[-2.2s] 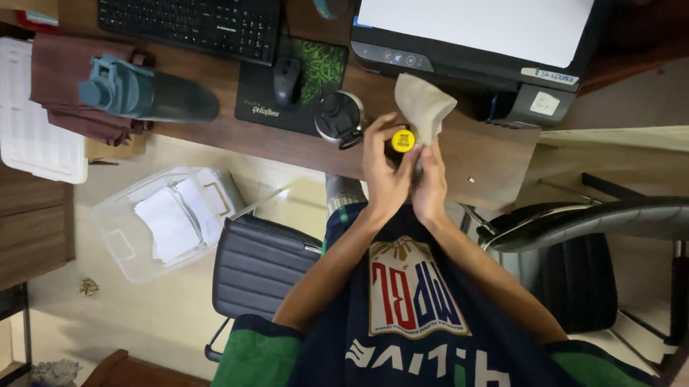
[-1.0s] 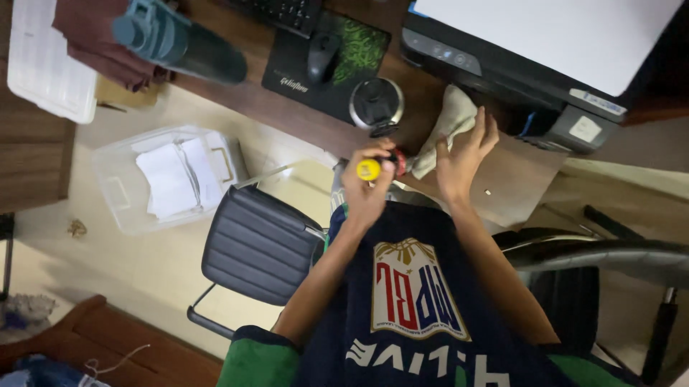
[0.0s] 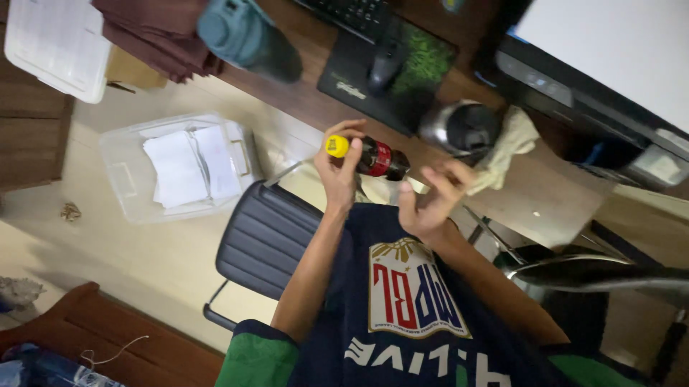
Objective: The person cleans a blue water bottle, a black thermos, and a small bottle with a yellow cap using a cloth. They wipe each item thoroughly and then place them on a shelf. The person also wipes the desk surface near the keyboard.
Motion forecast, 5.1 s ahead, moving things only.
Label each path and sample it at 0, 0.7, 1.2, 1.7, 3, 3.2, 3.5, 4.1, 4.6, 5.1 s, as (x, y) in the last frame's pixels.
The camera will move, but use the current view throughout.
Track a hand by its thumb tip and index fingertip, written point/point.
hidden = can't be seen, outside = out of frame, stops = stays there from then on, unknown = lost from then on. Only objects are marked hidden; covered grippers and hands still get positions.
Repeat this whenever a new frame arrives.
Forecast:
small cola bottle with yellow cap: (371, 157) (222, 106) (211, 103) (165, 98) outside outside outside outside outside outside
blue water bottle: (248, 41) (252, 36) (258, 42) (228, 27) outside outside outside outside outside outside
left hand: (359, 140)/(361, 136) (235, 91)/(234, 89) (213, 86)/(217, 85) (164, 82)/(169, 83) outside outside outside outside outside outside
right hand: (407, 182)/(428, 169) (228, 53)/outside (230, 73)/outside (204, 60)/outside outside outside outside outside outside outside

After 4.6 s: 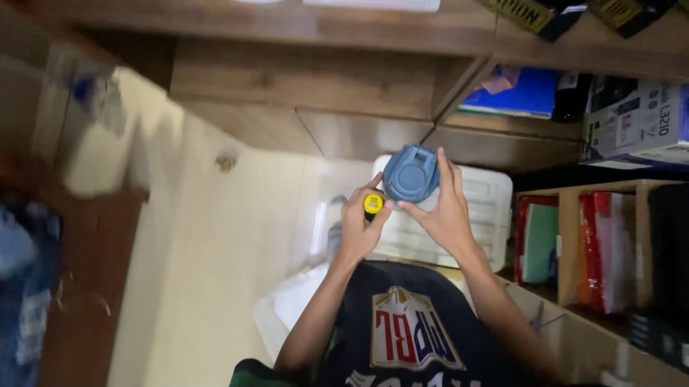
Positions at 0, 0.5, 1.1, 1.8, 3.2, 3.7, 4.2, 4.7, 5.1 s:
small cola bottle with yellow cap: (372, 207) (333, 177) (237, 165) (105, 95) (95, 102) (163, 75) (204, 61) (202, 58) (200, 56)
blue water bottle: (410, 176) (377, 147) (266, 117) (154, 57) stops
left hand: (390, 203)/(384, 202) (352, 177)/(346, 171) (250, 161)/(251, 158) (122, 96)/(119, 96) (112, 97)/(112, 95) (156, 71)/(158, 59) (193, 79)/(182, 57) (183, 79)/(177, 62) (188, 106)/(195, 92)
right hand: (400, 206)/(444, 148) (363, 174)/(407, 133) (255, 144)/(280, 93) (145, 71)/(158, 26) (183, 84)/(187, 62) (183, 99)/(194, 81) (195, 71)/(218, 61) (195, 59)/(224, 40) (222, 79)/(243, 66)

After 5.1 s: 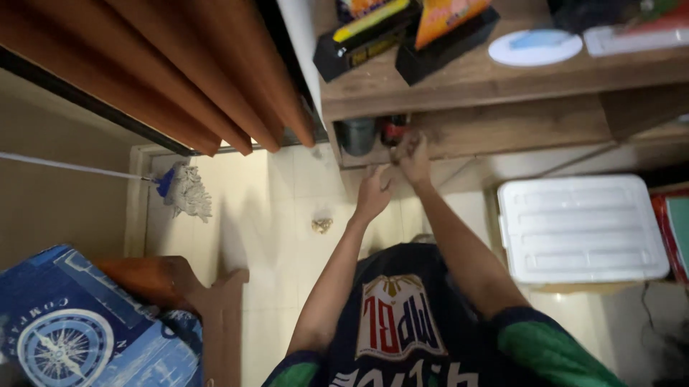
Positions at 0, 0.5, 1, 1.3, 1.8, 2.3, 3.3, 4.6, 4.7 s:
left hand: (395, 180)/(391, 165) (442, 255)/(441, 240) (476, 374)/(476, 357) outside outside outside outside outside outside
right hand: (397, 148)/(414, 131) (438, 287)/(437, 282) (454, 364)/(452, 356) outside outside outside outside outside outside

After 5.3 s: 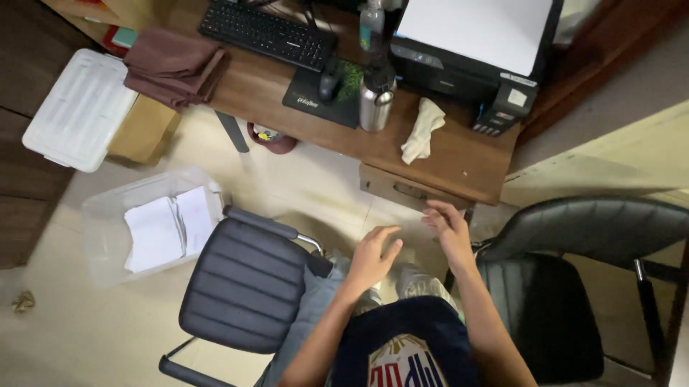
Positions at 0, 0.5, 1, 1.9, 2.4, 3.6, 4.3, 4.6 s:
steel thermos with black lid: (376, 102) (376, 102) (380, 111) (383, 109) (376, 126) (188, 90) (146, 71) (140, 71)
left hand: (400, 243)/(397, 229) (412, 153)/(384, 133) (387, 100)/(371, 93) (384, 82)/(377, 76) (364, 87)/(352, 84) (130, 84)/(107, 66) (96, 55)/(73, 46) (89, 52)/(65, 42)
right hand: (434, 212)/(429, 203) (416, 149)/(417, 129) (383, 108)/(398, 68) (366, 113)/(395, 69) (353, 122)/(374, 88) (118, 47)/(136, 35) (57, 25)/(72, 8) (52, 22)/(69, 8)

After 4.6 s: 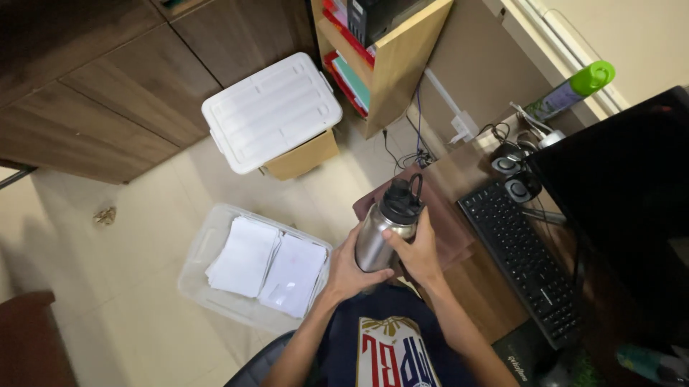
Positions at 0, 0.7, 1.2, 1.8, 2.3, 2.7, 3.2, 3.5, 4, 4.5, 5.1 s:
steel thermos with black lid: (385, 228) (404, 211) (356, 143) (212, 80) (166, 50) (126, 28) (64, 56) (38, 64) (6, 79) outside outside
left hand: (392, 273)/(366, 220) (401, 253)/(388, 194) (348, 176)/(344, 127) (209, 101)/(187, 68) (170, 57)/(134, 45) (139, 30)/(102, 28) (58, 59)/(25, 49) (35, 73)/outside (5, 88)/outside outside outside
right hand: (384, 232)/(400, 203) (402, 221)/(427, 184) (356, 146)/(378, 123) (212, 77)/(223, 44) (168, 34)/(163, 21) outside (53, 63)/(52, 30) (14, 71)/(19, 42) outside outside outside

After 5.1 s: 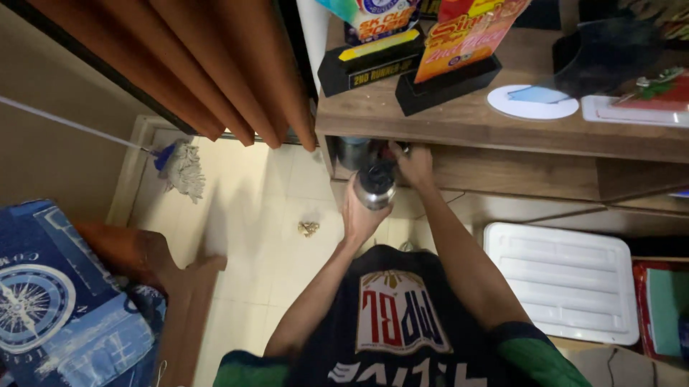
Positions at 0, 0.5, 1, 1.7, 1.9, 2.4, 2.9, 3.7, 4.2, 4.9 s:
small cola bottle with yellow cap: (392, 152) (435, 161) (429, 158) (436, 161) (435, 163) (432, 159) (426, 157) (433, 157) stops
steel thermos with black lid: (375, 185) (405, 158) (399, 153) stops
left hand: (391, 204)/(356, 171) (416, 170)/(384, 141) (418, 161)/(379, 140) (410, 166)/(427, 146) (402, 173)/(422, 148) (399, 187)/(405, 162) (403, 185)/(408, 158) (398, 285)/(399, 273) (421, 296)/(425, 284) (504, 322)/(485, 329)
right hand: (391, 144)/(403, 133) (434, 152)/(448, 149) (430, 151)/(434, 147) (438, 153)/(448, 147) (436, 152)/(450, 141) (427, 157)/(445, 143) (423, 157)/(438, 142) (409, 281)/(419, 273) (441, 312)/(446, 306) (511, 359)/(487, 366)

